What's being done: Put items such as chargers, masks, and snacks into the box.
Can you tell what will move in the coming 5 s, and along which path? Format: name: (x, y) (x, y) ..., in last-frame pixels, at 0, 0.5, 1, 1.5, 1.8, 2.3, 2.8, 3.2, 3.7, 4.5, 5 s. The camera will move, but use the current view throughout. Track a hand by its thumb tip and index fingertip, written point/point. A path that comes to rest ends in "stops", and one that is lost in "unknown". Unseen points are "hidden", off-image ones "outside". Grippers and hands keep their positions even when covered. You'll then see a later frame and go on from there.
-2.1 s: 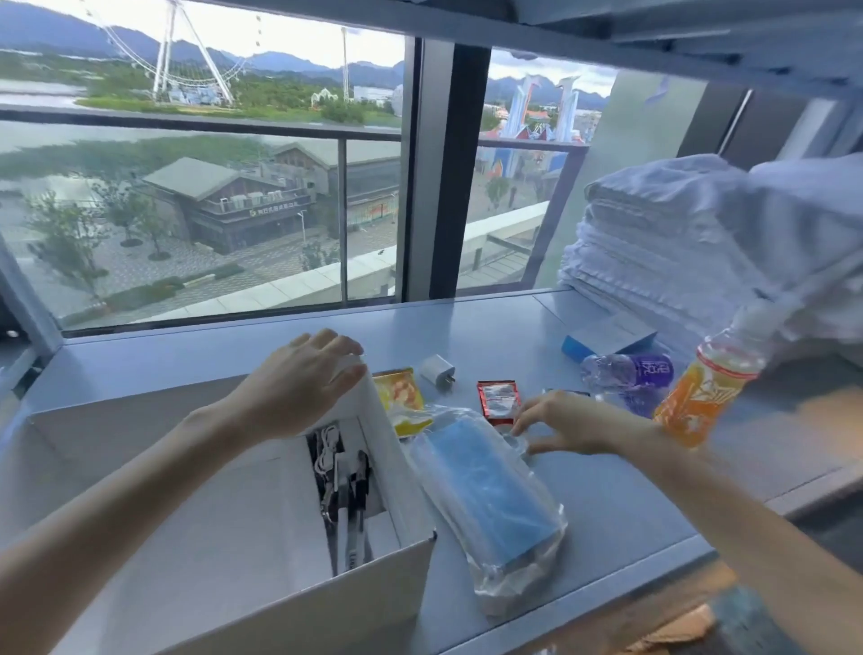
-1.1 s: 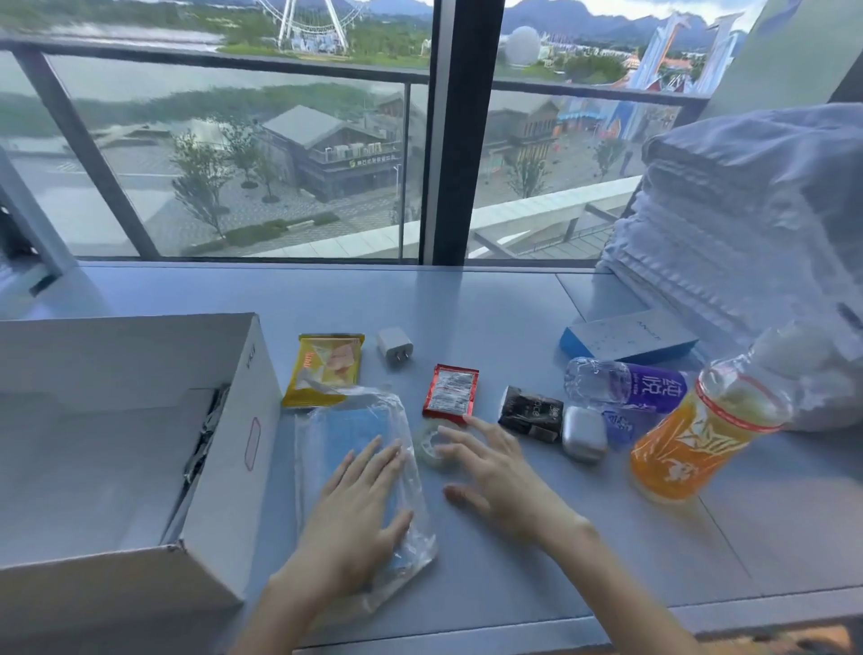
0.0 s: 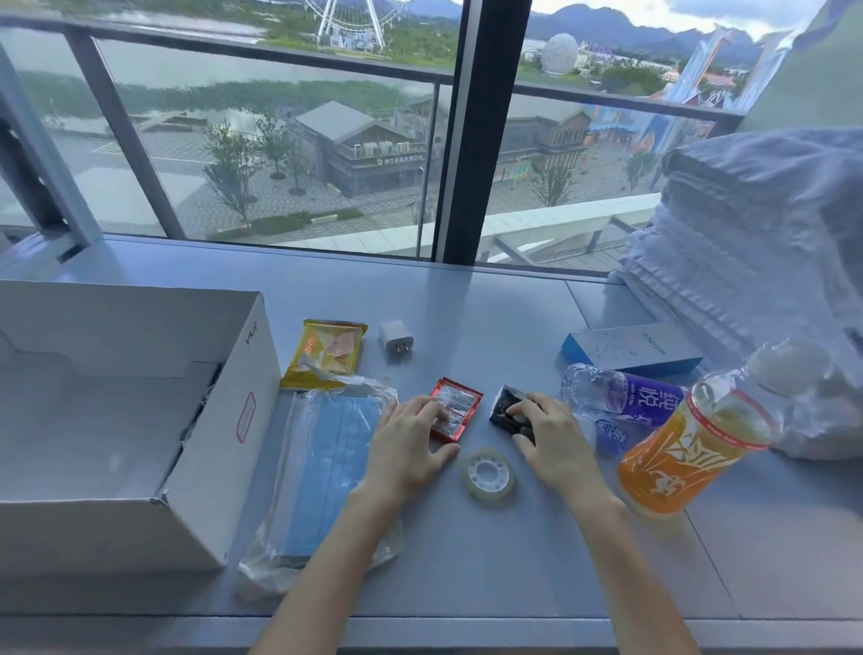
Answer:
silver earbud case: (583, 429) (550, 449) (349, 368) (13, 315) (47, 355) (76, 370) (81, 372) (95, 373) stops
white charger plug: (396, 338) (396, 338) (396, 338) (396, 338) (396, 338) (396, 338) (396, 338) (396, 338) (392, 337) (127, 374) (134, 379)
left hand: (456, 437)/(445, 411) (449, 431)/(447, 414) (359, 376)/(337, 342) (13, 352)/(23, 293) outside outside/(23, 266) outside/(23, 268) (105, 293)/(113, 291) (97, 288)/(104, 287) (72, 294)/(85, 289) (59, 286)/(78, 284)
right hand: (520, 429)/(512, 406) (530, 469)/(539, 424) (342, 423)/(334, 327) (67, 349)/(53, 301) (74, 357)/(69, 324) (73, 367)/(83, 351) (82, 364)/(60, 350) (290, 279)/(282, 279) (380, 346)/(397, 326) (125, 353)/(108, 359) (113, 350)/(132, 351)

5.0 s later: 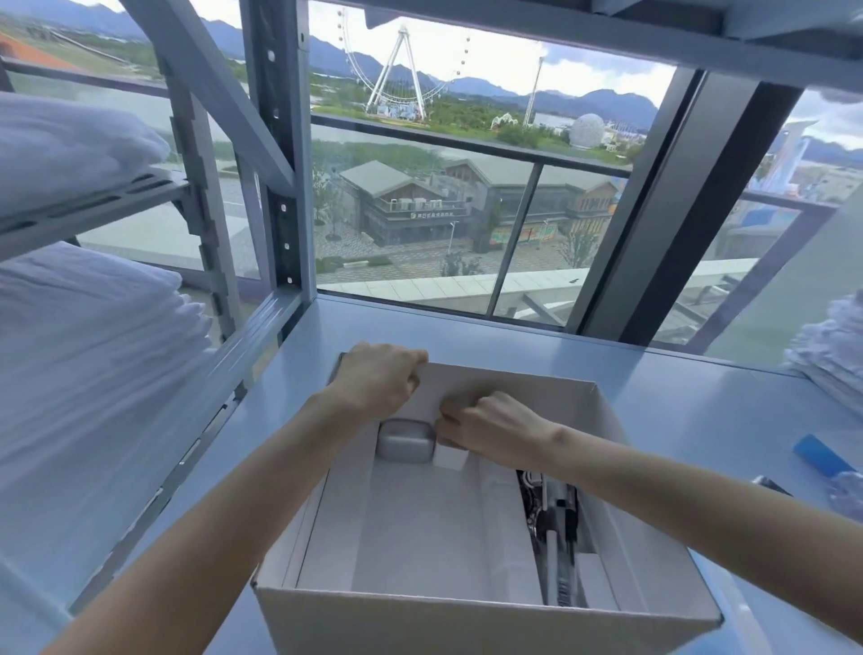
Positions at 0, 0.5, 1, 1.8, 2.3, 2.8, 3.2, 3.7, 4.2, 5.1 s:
small black box: (771, 486) (771, 486) (771, 486) (771, 486) (770, 498) (525, 413) (494, 446) (479, 457) stops
left hand: (413, 363)/(416, 359) (426, 361)/(413, 366) (504, 378)/(481, 377) (564, 390)/(545, 386) (546, 379)/(525, 383) (444, 384)/(428, 372) (444, 382)/(427, 375) (442, 380)/(423, 373) (438, 378)/(431, 368) (619, 400)/(603, 415)
right hand: (451, 426)/(452, 426) (468, 442)/(453, 426) (719, 422)/(719, 418) (802, 577)/(785, 550) (772, 513)/(737, 462) (529, 434)/(517, 380) (492, 462)/(491, 409) (483, 473)/(479, 424) (491, 469)/(484, 414) (780, 554)/(751, 508)

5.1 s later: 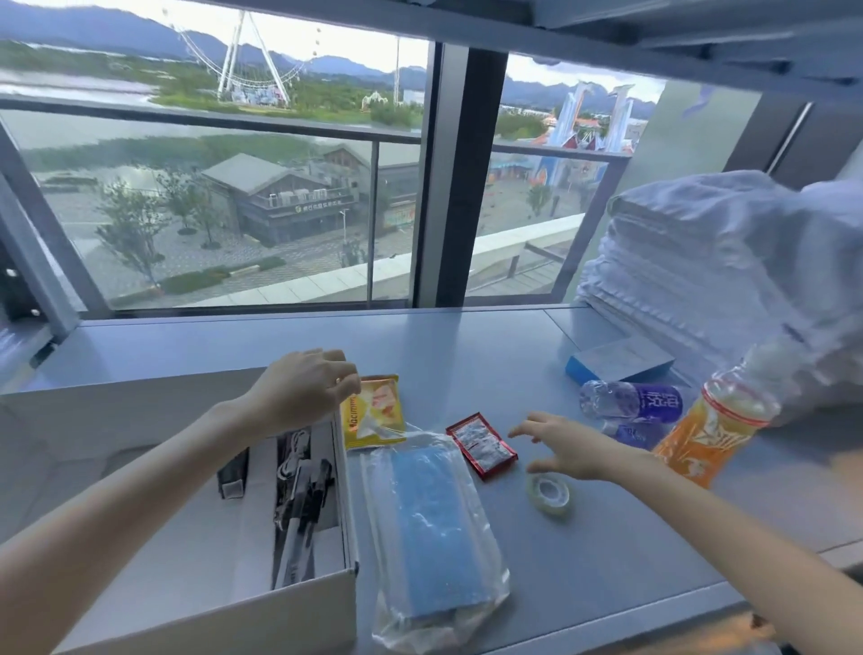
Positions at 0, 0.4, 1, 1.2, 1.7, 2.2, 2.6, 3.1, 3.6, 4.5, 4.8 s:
red snack packet: (481, 446) (476, 443) (422, 359) (296, 388) (271, 453) (299, 445) (299, 460) (266, 477) stops
yellow snack packet: (372, 412) (372, 412) (372, 412) (372, 412) hidden hidden hidden hidden (384, 403) (380, 322) (306, 408)
left hand: (357, 370)/(357, 387) (352, 368)/(352, 349) (233, 376)/(216, 382) (224, 379)/(216, 375) (220, 380)/(213, 382) (214, 384)/(211, 383) (217, 388)/(217, 378) (227, 387)/(227, 367) (283, 389)/(292, 352) (247, 413)/(254, 343) (177, 424)/(190, 362)
right hand: (523, 467)/(507, 433) (484, 466)/(464, 419) (437, 351)/(436, 344) (305, 378)/(304, 370) (264, 440)/(271, 438) (317, 427)/(319, 432) (319, 433)/(319, 439) (320, 414)/(316, 411) (394, 415)/(389, 396) (378, 310)/(385, 278) (293, 384)/(288, 345)

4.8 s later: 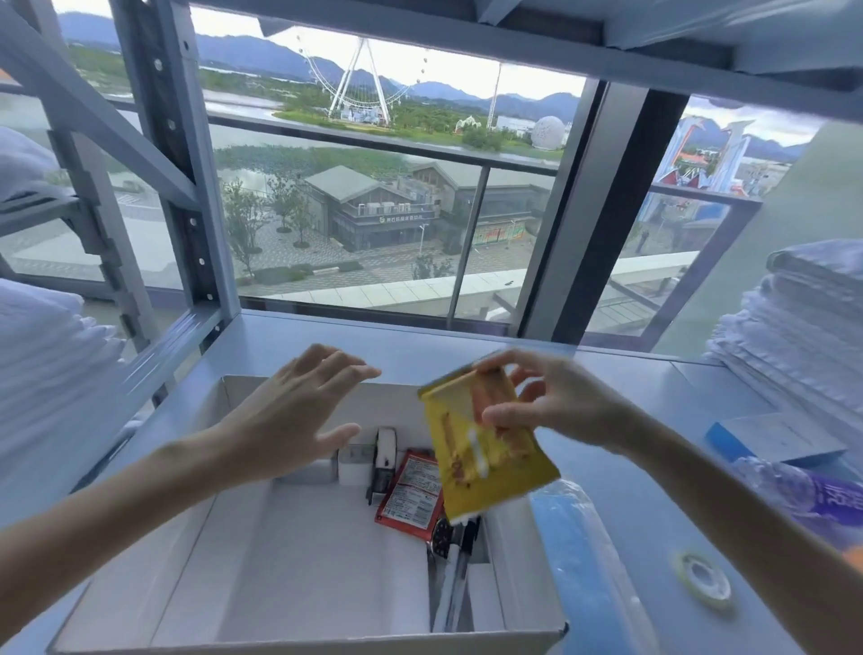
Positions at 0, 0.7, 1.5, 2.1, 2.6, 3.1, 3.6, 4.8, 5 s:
red snack packet: (413, 494) (389, 506) (409, 525) (425, 541) hidden hidden hidden hidden hidden
yellow snack packet: (483, 440) (425, 495) (433, 490) (430, 490) (433, 495) stops
roll of clear tape: (704, 581) (704, 581) (704, 581) (704, 581) (704, 581) (704, 581) (706, 578) (457, 600) (462, 609)
left hand: (359, 431)/(376, 374) (323, 550)/(367, 517) (341, 535)/(398, 525) (345, 486)/(377, 467) (353, 481)/(365, 477) (485, 448)/(506, 428) (558, 456)/(538, 483) (352, 421)/(369, 369) (351, 422)/(370, 368)
right hand: (481, 416)/(475, 374) (434, 554)/(434, 499) (452, 509)/(441, 478) (452, 503)/(446, 484) (458, 516)/(442, 482) (624, 529)/(604, 492) (713, 620)/(687, 544) (472, 621)/(412, 578) (476, 602)/(418, 583)

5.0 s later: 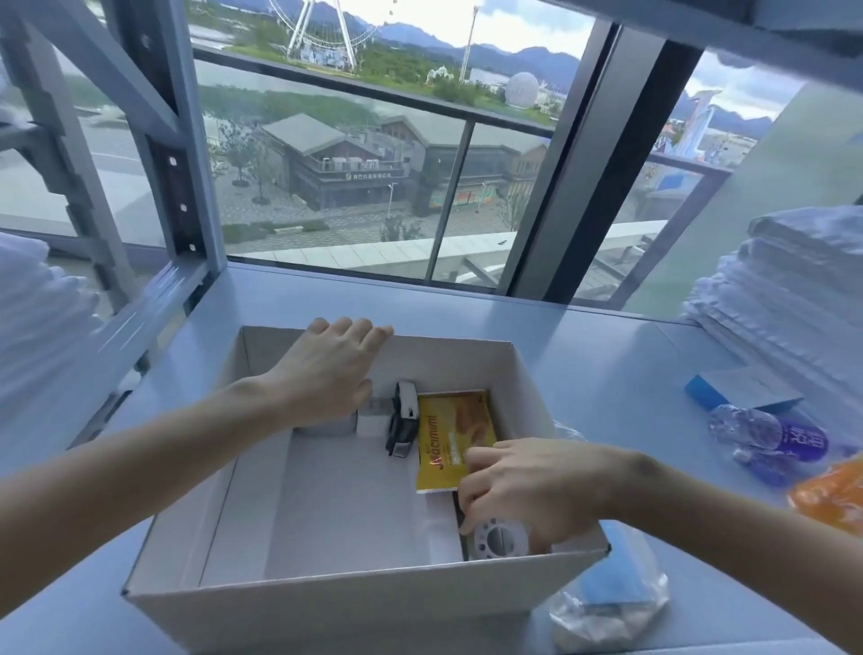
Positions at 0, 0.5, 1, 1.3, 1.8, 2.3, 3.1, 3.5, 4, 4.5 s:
blue correction tape: (766, 466) (766, 466) (766, 466) (757, 461) (696, 453) (489, 473) (466, 505) (471, 502) (456, 509) (656, 519)
left hand: (376, 373)/(393, 319) (495, 369)/(500, 327) (658, 421)/(642, 408) (648, 435)/(634, 420) (617, 386)/(609, 373) (388, 437)/(410, 422) (370, 376)/(396, 341) (359, 385)/(403, 326) (359, 385)/(403, 325) (445, 377)/(468, 322)
right hand: (511, 533)/(454, 520) (608, 464)/(584, 441) (794, 492)/(765, 468) (767, 482)/(748, 459) (703, 444)/(704, 443) (513, 449)/(509, 450) (480, 480)/(475, 491) (508, 472)/(497, 473) (496, 465)/(495, 469) (555, 468)/(555, 465)

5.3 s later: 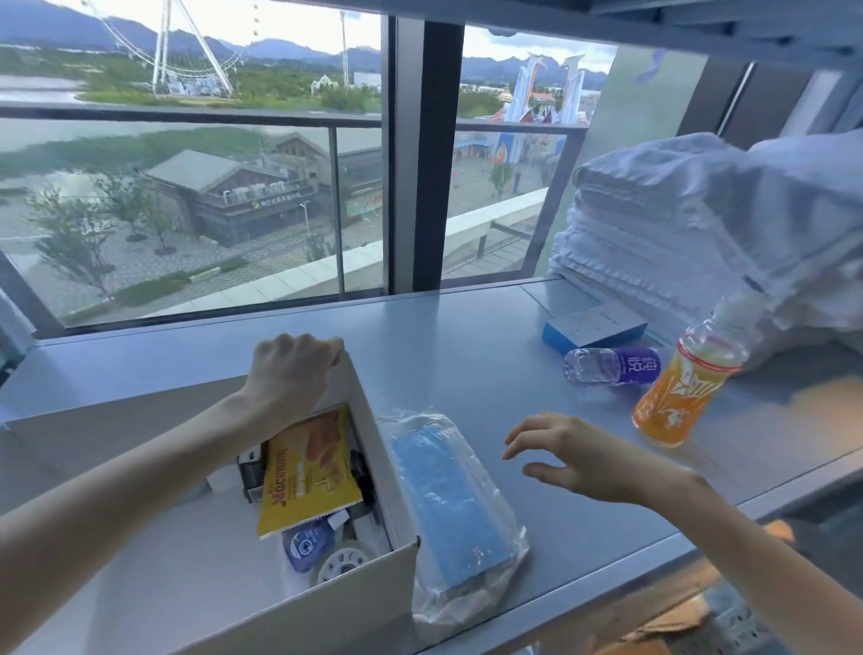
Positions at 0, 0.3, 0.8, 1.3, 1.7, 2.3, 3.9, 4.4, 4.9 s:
white cardboard box: (216, 520) (295, 497) (404, 478) (427, 488) stops
clear bag of blue masks: (452, 513) (452, 513) (452, 513) (590, 455) (550, 265) (372, 434) (297, 508) (297, 531) (293, 531)
left hand: (312, 347)/(326, 353) (374, 340)/(386, 348) (447, 324)/(458, 324) (445, 350)/(438, 332) (487, 257)/(447, 182) (353, 377)/(352, 357) (264, 423)/(248, 419) (289, 442)/(308, 409) (261, 540)/(297, 500)
right hand: (519, 465)/(499, 457) (567, 446)/(548, 437) (578, 427)/(561, 407) (557, 424)/(548, 382) (547, 260)/(550, 243) (374, 354)/(361, 297) (303, 499)/(292, 441) (278, 512)/(280, 501) (334, 554)/(289, 499)

